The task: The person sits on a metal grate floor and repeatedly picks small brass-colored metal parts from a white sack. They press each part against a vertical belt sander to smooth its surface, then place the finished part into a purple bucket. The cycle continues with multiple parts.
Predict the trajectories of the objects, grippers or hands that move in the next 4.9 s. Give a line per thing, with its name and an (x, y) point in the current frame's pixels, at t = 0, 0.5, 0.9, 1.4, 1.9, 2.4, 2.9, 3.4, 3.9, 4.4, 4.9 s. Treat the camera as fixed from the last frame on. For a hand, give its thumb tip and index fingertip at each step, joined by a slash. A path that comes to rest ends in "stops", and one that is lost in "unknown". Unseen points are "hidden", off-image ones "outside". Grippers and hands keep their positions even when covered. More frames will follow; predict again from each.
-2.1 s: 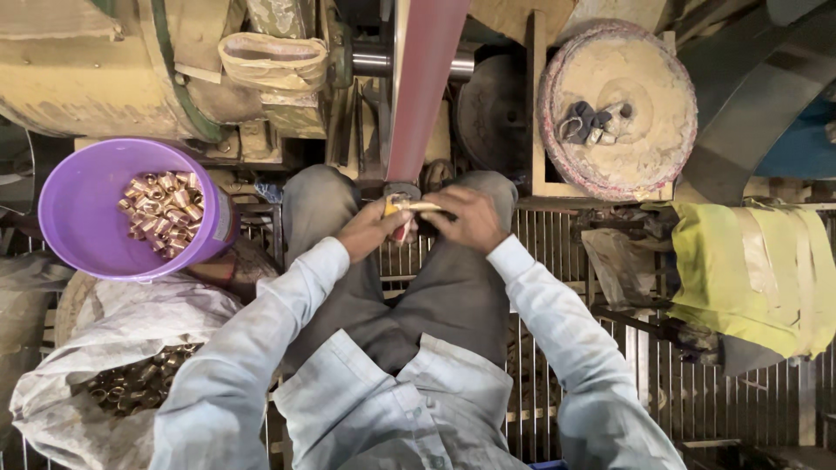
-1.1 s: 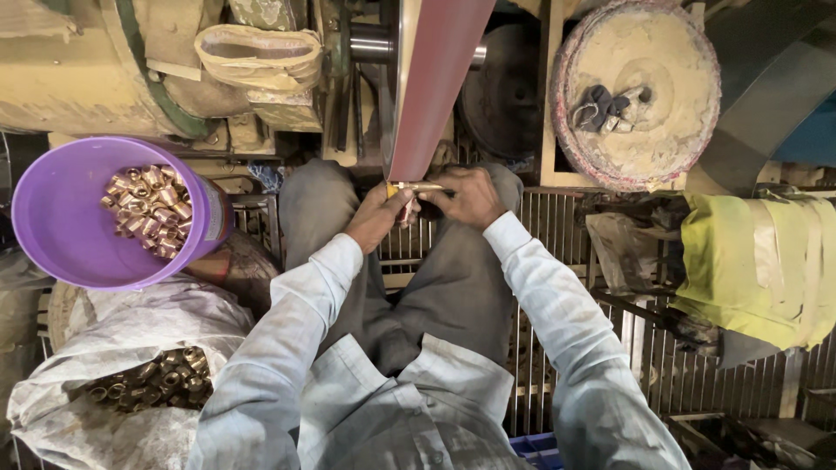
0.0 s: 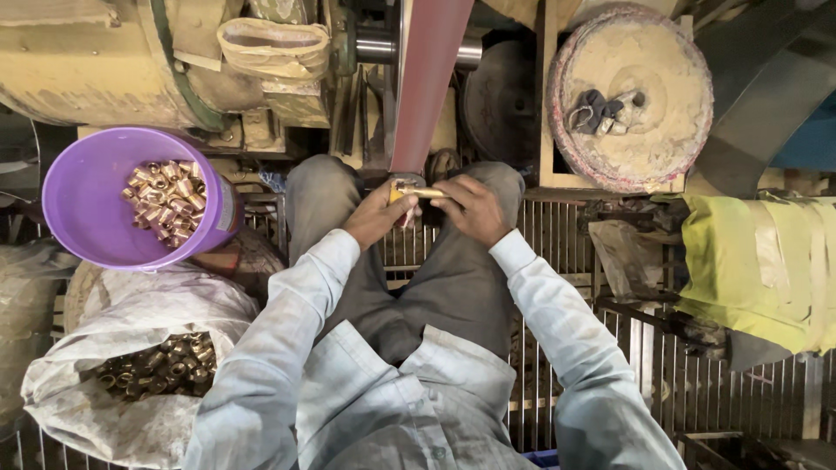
brass holding rod: (432, 193) (425, 184) (421, 182) (422, 188) (427, 221) (421, 184) (419, 182) (421, 185) (439, 195) (425, 186) (424, 183)
small brass sleeve: (410, 191) (405, 182) (405, 181) (404, 188) (404, 219) (403, 182) (404, 181) (403, 184) (406, 195) (406, 185) (404, 183)
left hand: (413, 197)/(419, 190) (410, 189)/(416, 190) (410, 188)/(416, 187) (410, 194)/(416, 194) (409, 235)/(407, 207) (409, 192)/(416, 191) (409, 190)/(414, 187) (407, 190)/(413, 187) (410, 205)/(415, 191) (412, 194)/(419, 192) (410, 189)/(416, 189)
right hand: (434, 201)/(436, 185) (430, 190)/(430, 178) (428, 185)/(429, 178) (428, 185)/(429, 195) (433, 230)/(434, 209) (427, 191)/(428, 175) (427, 184)/(427, 176) (427, 178)/(428, 187) (436, 206)/(436, 188) (433, 192)/(433, 177) (432, 190)/(431, 173)

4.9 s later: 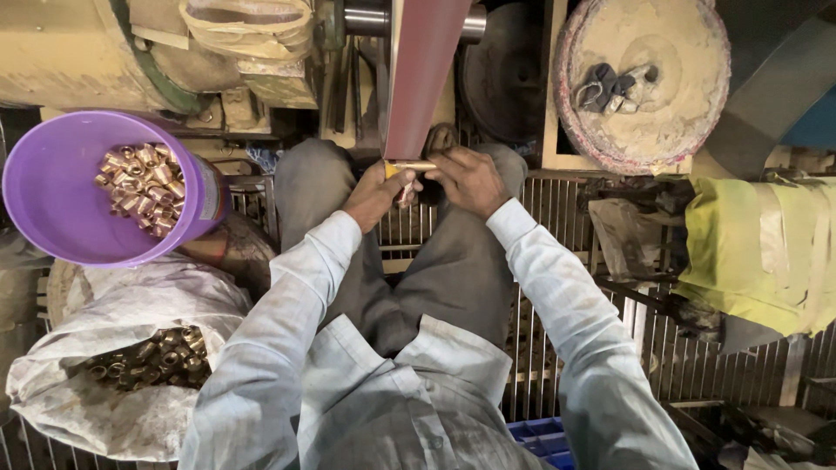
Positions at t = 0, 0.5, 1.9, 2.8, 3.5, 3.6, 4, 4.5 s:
brass holding rod: (425, 166) (423, 164) (427, 242) (421, 164) (336, 281) (344, 286) (357, 295) (353, 287)
small brass sleeve: (404, 164) (404, 164) (399, 233) (403, 162) (283, 251) hidden hidden hidden
left hand: (410, 171)/(416, 171) (410, 171)/(415, 169) (408, 251)/(410, 224) (409, 167)/(414, 167) (283, 239)/(289, 244) (199, 210)/(215, 220) (16, 187)/(6, 190) (170, 325)/(163, 320)
right hand: (433, 173)/(432, 155) (428, 168)/(427, 160) (432, 255)/(439, 233) (430, 157)/(434, 174) (344, 299)/(356, 284) (347, 305)/(362, 290) (355, 310)/(368, 297) (353, 302)/(363, 291)

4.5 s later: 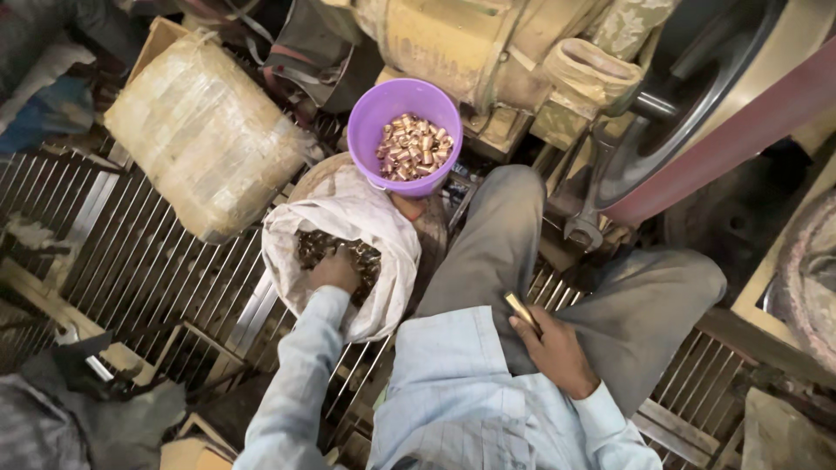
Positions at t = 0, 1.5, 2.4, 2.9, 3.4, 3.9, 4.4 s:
brass holding rod: (520, 309) (555, 332) (567, 334) (574, 337) (574, 348) (604, 344) (632, 334)
small brass sleeve: hidden (532, 314) (548, 317) (562, 328) (559, 333) (582, 323) (600, 308)
left hand: (350, 256)/(345, 250) (522, 322)/(530, 310) (532, 317)/(547, 302) (556, 306)/(559, 318) (561, 310)/(550, 320) (558, 295)/(565, 304) (588, 314)/(596, 304)
right hand: (516, 320)/(524, 318) (560, 352)/(568, 331) (562, 348)/(575, 328) (577, 348)/(587, 333) (559, 348)/(564, 331) (595, 349)/(608, 333) (619, 336)/(632, 319)

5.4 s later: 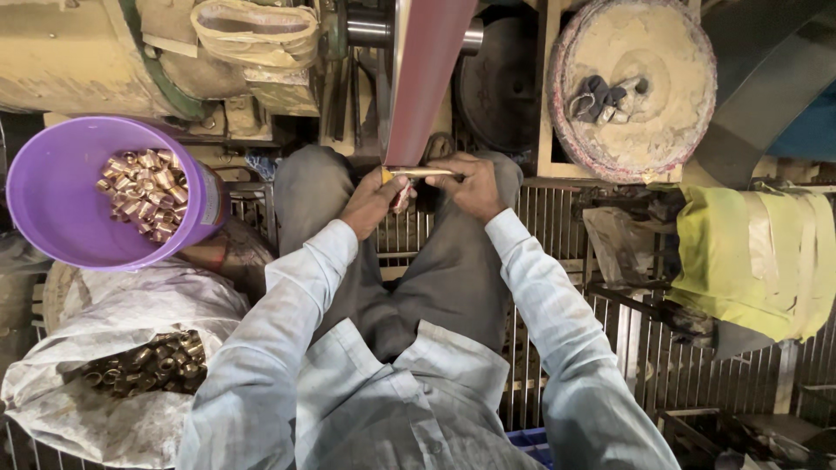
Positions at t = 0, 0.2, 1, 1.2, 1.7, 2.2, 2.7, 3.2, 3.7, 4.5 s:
brass holding rod: (432, 172) (432, 172) (430, 200) (440, 200) (430, 173) (427, 170) (423, 170) (431, 235) (434, 175) (429, 169)
small brass sleeve: (404, 172) (404, 171) (409, 196) (414, 197) (408, 170) (404, 169) (405, 169) (407, 234) (411, 173) (406, 168)
left hand: (404, 178)/(411, 178) (404, 176)/(412, 177) (411, 207)/(410, 190) (413, 207)/(410, 192) (410, 176)/(415, 181) (408, 175)/(413, 174) (407, 175)/(413, 177) (412, 249)/(412, 214) (413, 183)/(419, 182) (410, 176)/(416, 174)
right hand: (429, 180)/(429, 161) (429, 178)/(430, 160) (444, 193)/(439, 208) (441, 200)/(436, 203) (432, 180)/(433, 163) (428, 174)/(429, 161) (431, 170)/(428, 171) (441, 245)/(443, 225) (438, 180)/(439, 168) (431, 174)/(430, 159)

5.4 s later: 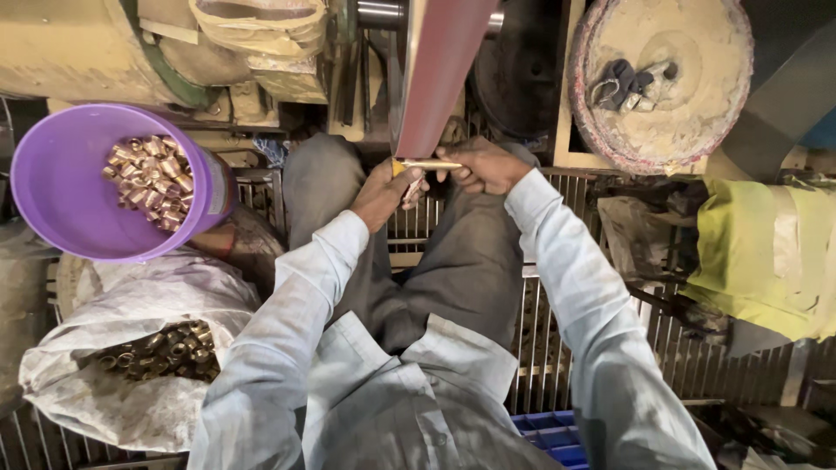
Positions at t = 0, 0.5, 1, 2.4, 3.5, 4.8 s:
brass holding rod: (441, 164) (437, 168) (433, 163) (432, 161) (427, 245) (382, 287)
small brass sleeve: (415, 163) (415, 167) (411, 162) (410, 160) (398, 234) hidden
left hand: (418, 170)/(424, 167) (419, 177)/(425, 168) (416, 168)/(423, 166) (415, 167)/(421, 167) (406, 252)/(411, 221) (20, 253)/(49, 261)
right hand: (441, 152)/(441, 174) (444, 177)/(442, 157) (439, 173)/(438, 149) (437, 170)/(440, 153) (436, 262)/(432, 261) (399, 303)/(385, 304)

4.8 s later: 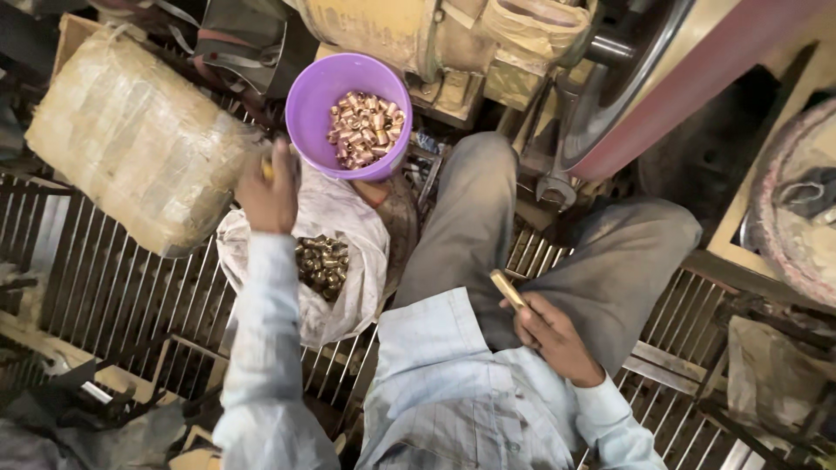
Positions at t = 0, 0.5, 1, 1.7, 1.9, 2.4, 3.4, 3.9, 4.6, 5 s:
brass holding rod: (508, 290) (505, 294) (499, 293) (500, 298) (512, 301) (541, 297) (554, 260) (554, 262) (584, 283) (591, 270)
small brass sleeve: hidden hidden hidden (476, 287) (491, 290) (520, 280) (545, 252) (542, 251) (555, 262) (563, 253)
left hand: (281, 146)/(285, 161) (337, 257)/(322, 247) (332, 262)/(319, 245) (468, 295)/(477, 280) (480, 299)/(489, 285) (488, 272)/(496, 258) (549, 232)/(537, 244) (546, 228)/(536, 236) (540, 261)/(549, 242) (554, 259)/(559, 250)
right hand: (520, 309)/(502, 306) (504, 315)/(500, 304) (497, 312)/(498, 298) (510, 317)/(516, 293) (517, 320)/(526, 297) (532, 310)/(545, 289) (552, 267)/(563, 256) (544, 262)/(543, 266) (569, 289)/(580, 275) (579, 274)/(587, 260)

